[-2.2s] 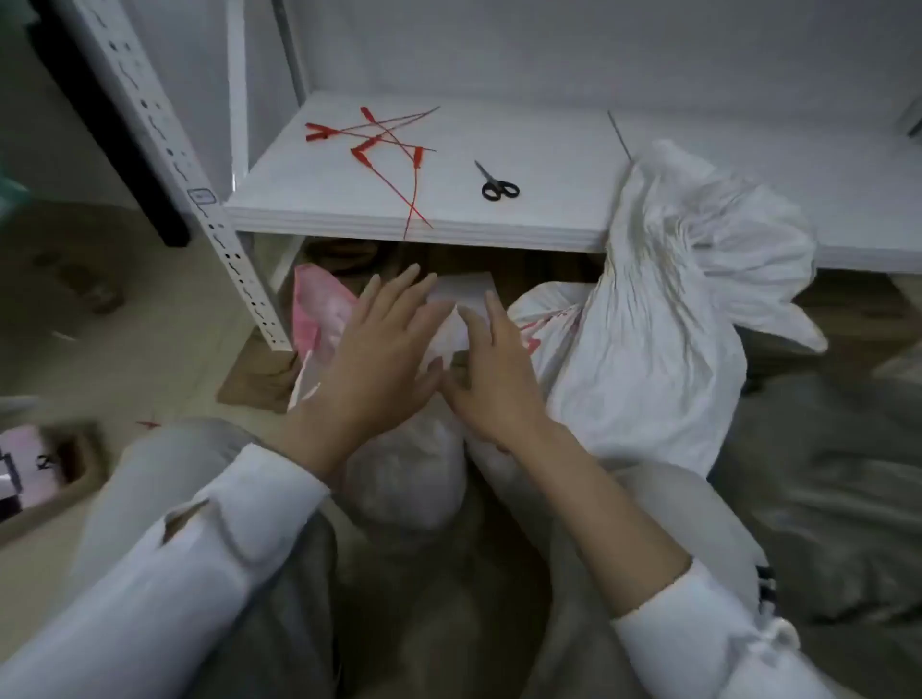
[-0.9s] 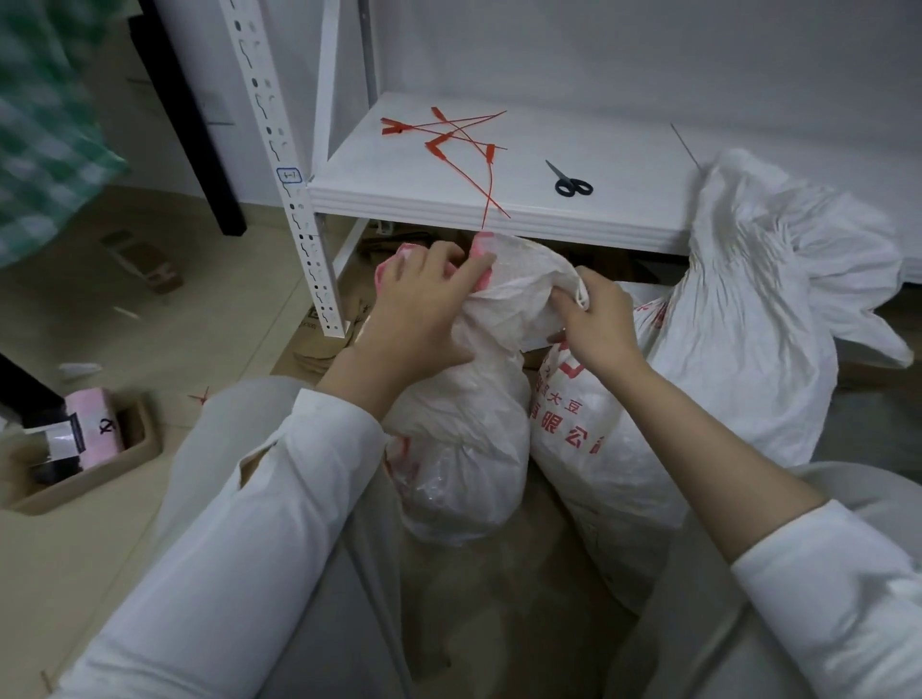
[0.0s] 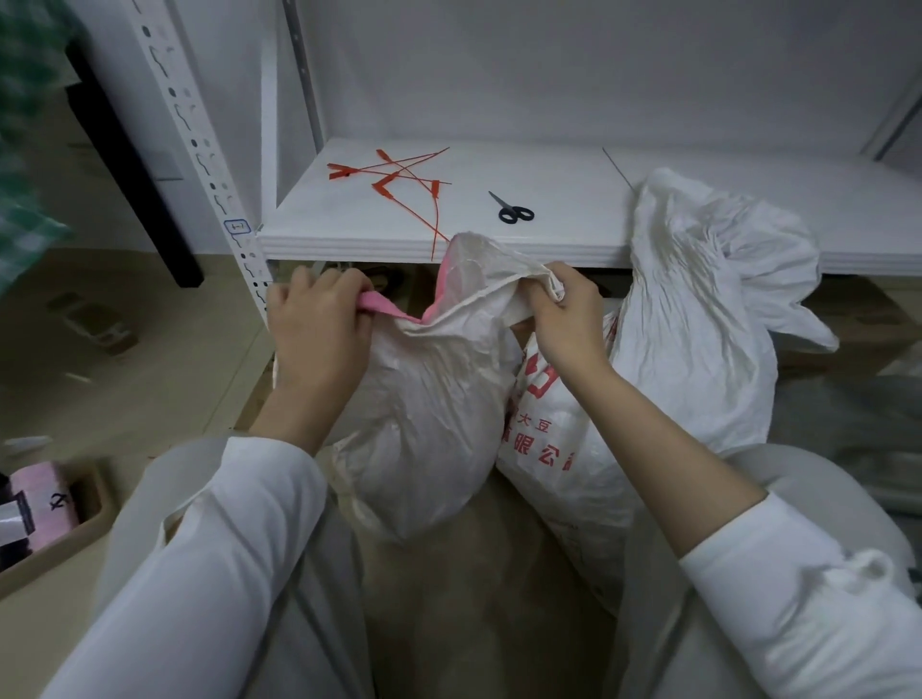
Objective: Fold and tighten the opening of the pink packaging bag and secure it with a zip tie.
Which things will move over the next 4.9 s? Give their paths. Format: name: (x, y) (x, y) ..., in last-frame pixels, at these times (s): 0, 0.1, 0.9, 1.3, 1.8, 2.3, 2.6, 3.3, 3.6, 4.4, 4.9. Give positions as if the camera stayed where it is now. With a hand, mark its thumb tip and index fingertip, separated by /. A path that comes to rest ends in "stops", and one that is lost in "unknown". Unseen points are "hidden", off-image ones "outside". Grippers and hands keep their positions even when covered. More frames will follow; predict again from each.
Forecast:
pink and white woven packaging bag: (421, 386) (427, 395) (414, 410) (378, 414) (321, 409) (359, 378) (403, 338) (453, 373) (446, 371) (425, 375) (389, 400)
left hand: (357, 306)/(359, 298) (363, 314)/(369, 304) (392, 300)/(396, 295) (367, 287)/(376, 288) (305, 280)/(312, 277) (360, 280)/(336, 209) (368, 253)/(307, 174) (485, 346)/(455, 221) (429, 281)/(397, 250) (428, 303)/(357, 255) (363, 306)/(358, 306)
right hand: (530, 279)/(533, 300) (520, 285)/(517, 304) (453, 341)/(472, 291) (386, 369)/(406, 299) (346, 297)/(358, 314) (432, 257)/(434, 271) (491, 234)/(489, 234) (517, 197)/(527, 184) (459, 219)/(479, 200) (472, 228)/(487, 204) (463, 253)/(476, 262)

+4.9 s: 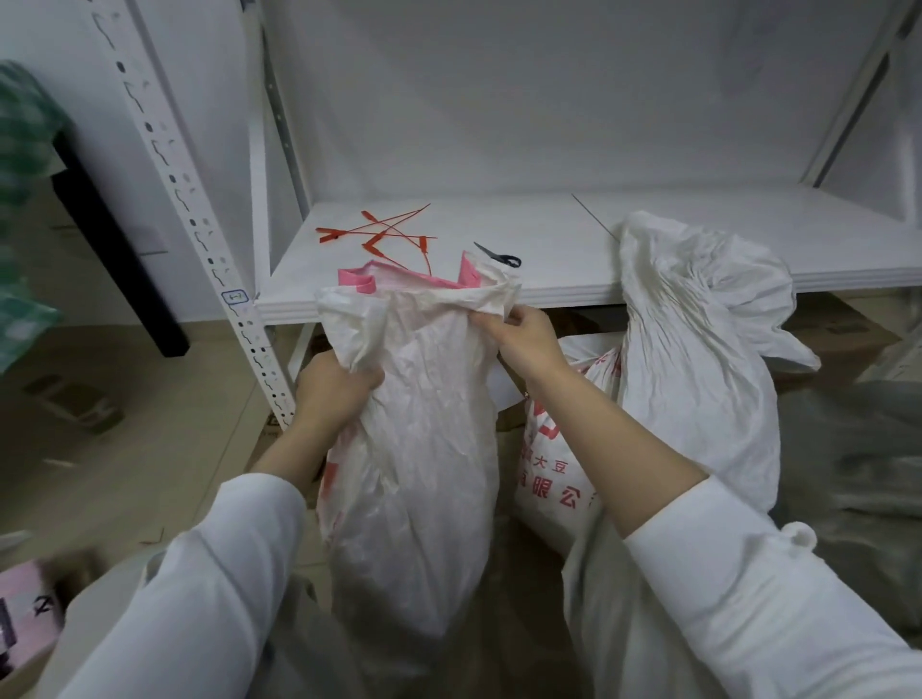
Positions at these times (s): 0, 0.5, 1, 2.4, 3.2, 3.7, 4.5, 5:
pink and white woven packaging bag: (413, 461) (409, 461) (427, 447) (402, 415) (403, 435) (416, 435) (414, 452) (399, 438)
left hand: (377, 368)/(372, 369) (389, 380)/(381, 365) (425, 413)/(382, 367) (342, 358)/(332, 366) (381, 356)/(375, 384) (422, 415)/(402, 392) (411, 400)/(398, 402) (412, 357)/(369, 355)
right hand: (469, 308)/(480, 315) (473, 331)/(459, 334) (445, 323)/(431, 343) (462, 344)/(469, 333) (413, 378)/(428, 343) (420, 358)/(428, 336) (388, 369)/(381, 363) (400, 406)/(421, 349)

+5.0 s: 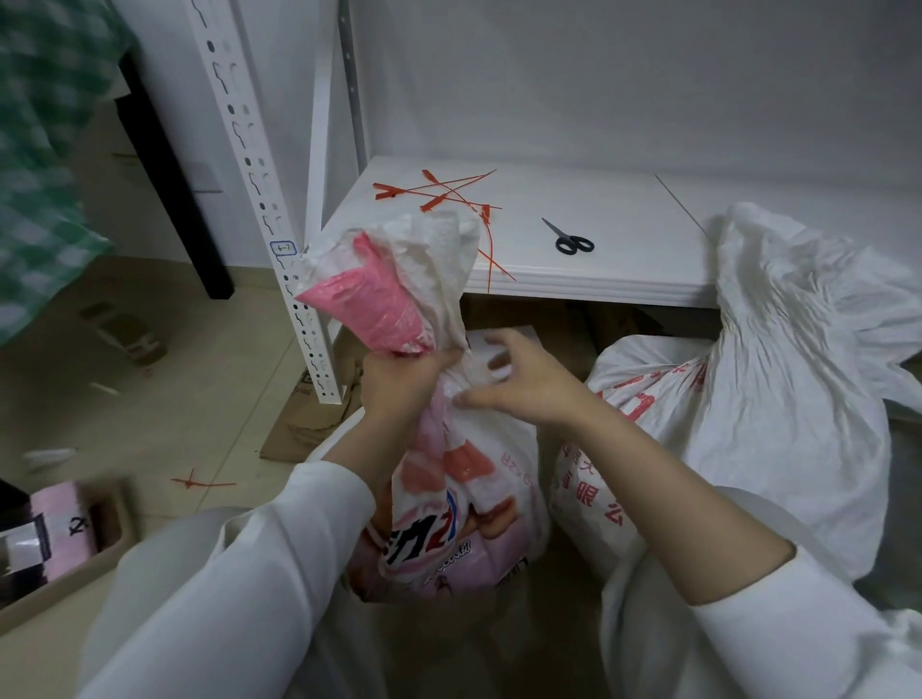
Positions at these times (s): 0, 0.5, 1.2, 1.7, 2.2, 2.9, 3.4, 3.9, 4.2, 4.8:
pink and white woven packaging bag: (444, 432) (438, 414) (440, 433) (462, 410) (442, 469) (443, 450) (467, 443) (457, 437) (447, 433) (450, 471)
left hand: (470, 344)/(422, 334) (475, 344)/(446, 327) (492, 366)/(465, 331) (491, 346)/(424, 322) (508, 349)/(433, 337) (461, 328)/(430, 332) (475, 387)/(440, 365) (472, 345)/(455, 345) (448, 321)/(427, 330) (433, 339)/(407, 356)
right hand: (450, 398)/(478, 334) (432, 440)/(445, 344) (427, 405)/(445, 373) (467, 373)/(487, 369) (436, 417)/(455, 369) (424, 398)/(486, 317) (495, 373)/(490, 369) (454, 406)/(468, 364) (447, 397)/(485, 350) (410, 438)/(458, 356)

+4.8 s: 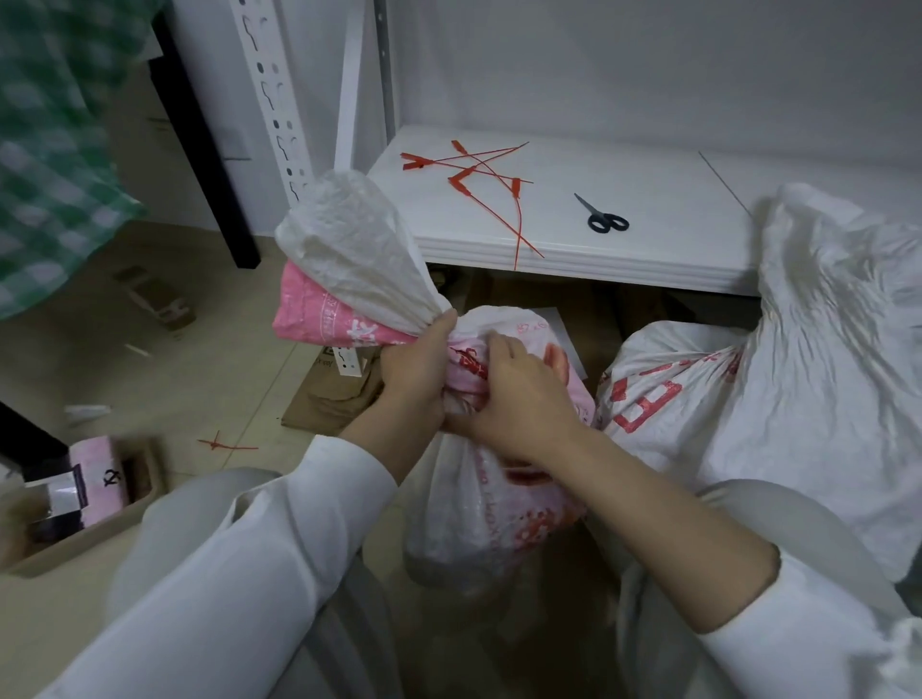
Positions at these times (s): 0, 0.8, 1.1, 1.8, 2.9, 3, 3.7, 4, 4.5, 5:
pink and white woven packaging bag: (468, 447) (484, 423) (491, 423) (449, 425) (476, 418) (473, 421) (469, 431) (465, 447) (471, 446) (492, 440)
left hand: (457, 313)/(430, 330) (500, 329)/(471, 312) (502, 343)/(489, 344) (441, 302)/(423, 312) (505, 332)/(491, 291) (501, 340)/(493, 309) (467, 316)/(453, 322) (456, 324)/(441, 343) (473, 323)/(452, 325) (495, 327)/(455, 295)
right hand: (429, 411)/(482, 331) (480, 377)/(472, 380) (498, 375)/(498, 364) (450, 369)/(482, 343) (488, 366)/(485, 354) (491, 366)/(489, 360) (473, 371)/(488, 340) (475, 376)/(488, 379) (462, 392)/(487, 359) (489, 375)/(492, 336)

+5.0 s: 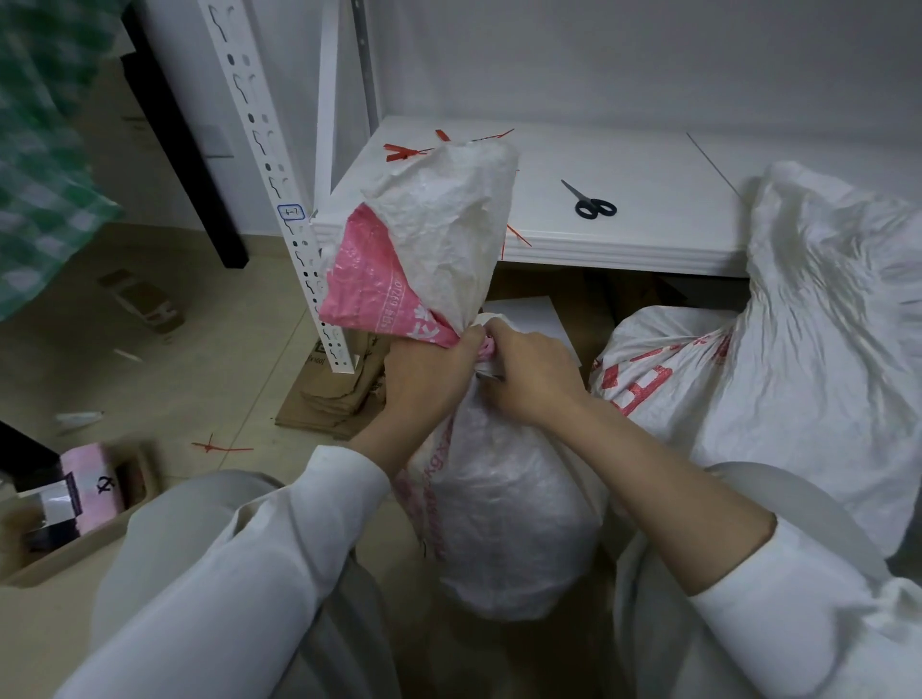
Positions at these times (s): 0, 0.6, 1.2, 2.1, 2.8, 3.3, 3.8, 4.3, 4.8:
pink and white woven packaging bag: (483, 432) (481, 420) (481, 436) (483, 433) (481, 413) (476, 423) (467, 416) (455, 445) (486, 447)
left hand: (480, 318)/(440, 287) (502, 325)/(481, 295) (492, 328)/(462, 319) (473, 342)/(474, 338) (506, 359)/(482, 329) (491, 385)/(481, 370) (502, 348)/(490, 332) (456, 316)/(428, 322) (465, 329)/(453, 336)
right hand: (478, 367)/(480, 327) (493, 349)/(479, 316) (486, 379)/(475, 354) (473, 382)/(471, 335) (459, 334)/(473, 285) (447, 349)/(465, 316) (468, 348)/(478, 326) (422, 409)/(441, 354) (435, 373)/(486, 311)

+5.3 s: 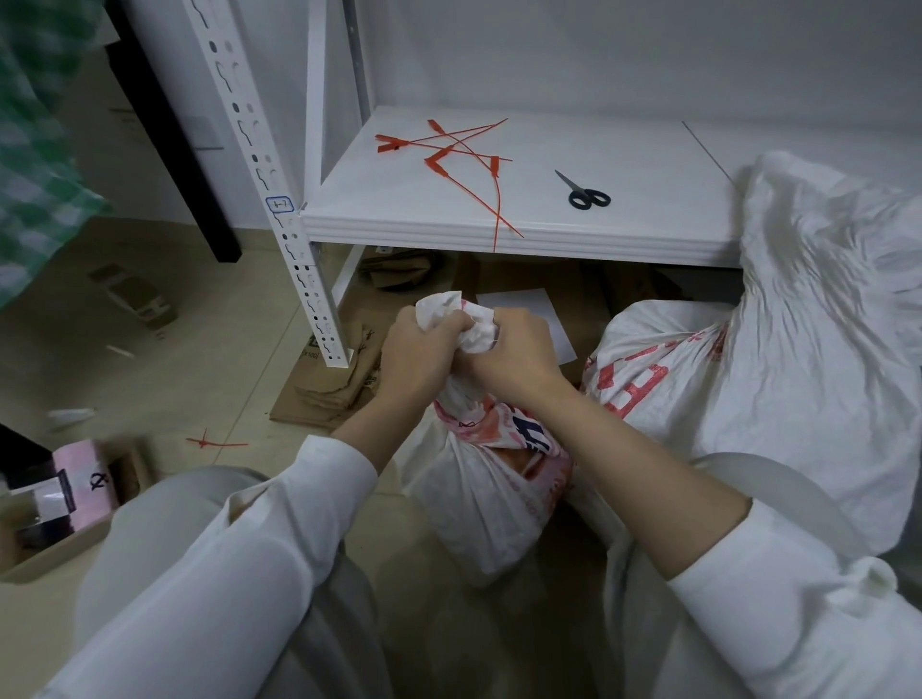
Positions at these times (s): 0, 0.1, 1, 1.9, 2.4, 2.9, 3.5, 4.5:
pink and white woven packaging bag: (480, 447) (481, 447) (487, 463) (468, 474) (459, 455) (456, 456) (458, 438) (449, 428)
left hand: (465, 314)/(449, 318) (474, 314)/(430, 313) (504, 403)/(454, 323) (454, 330)/(436, 322) (455, 333)/(470, 303) (438, 327)/(441, 313) (460, 300)/(427, 319) (457, 301)/(436, 308)
right hand: (446, 339)/(469, 350) (459, 330)/(479, 348) (468, 336)/(475, 368) (436, 445)/(453, 391) (461, 400)/(465, 397) (453, 410)/(464, 401) (436, 366)/(451, 372) (452, 375)/(460, 344)

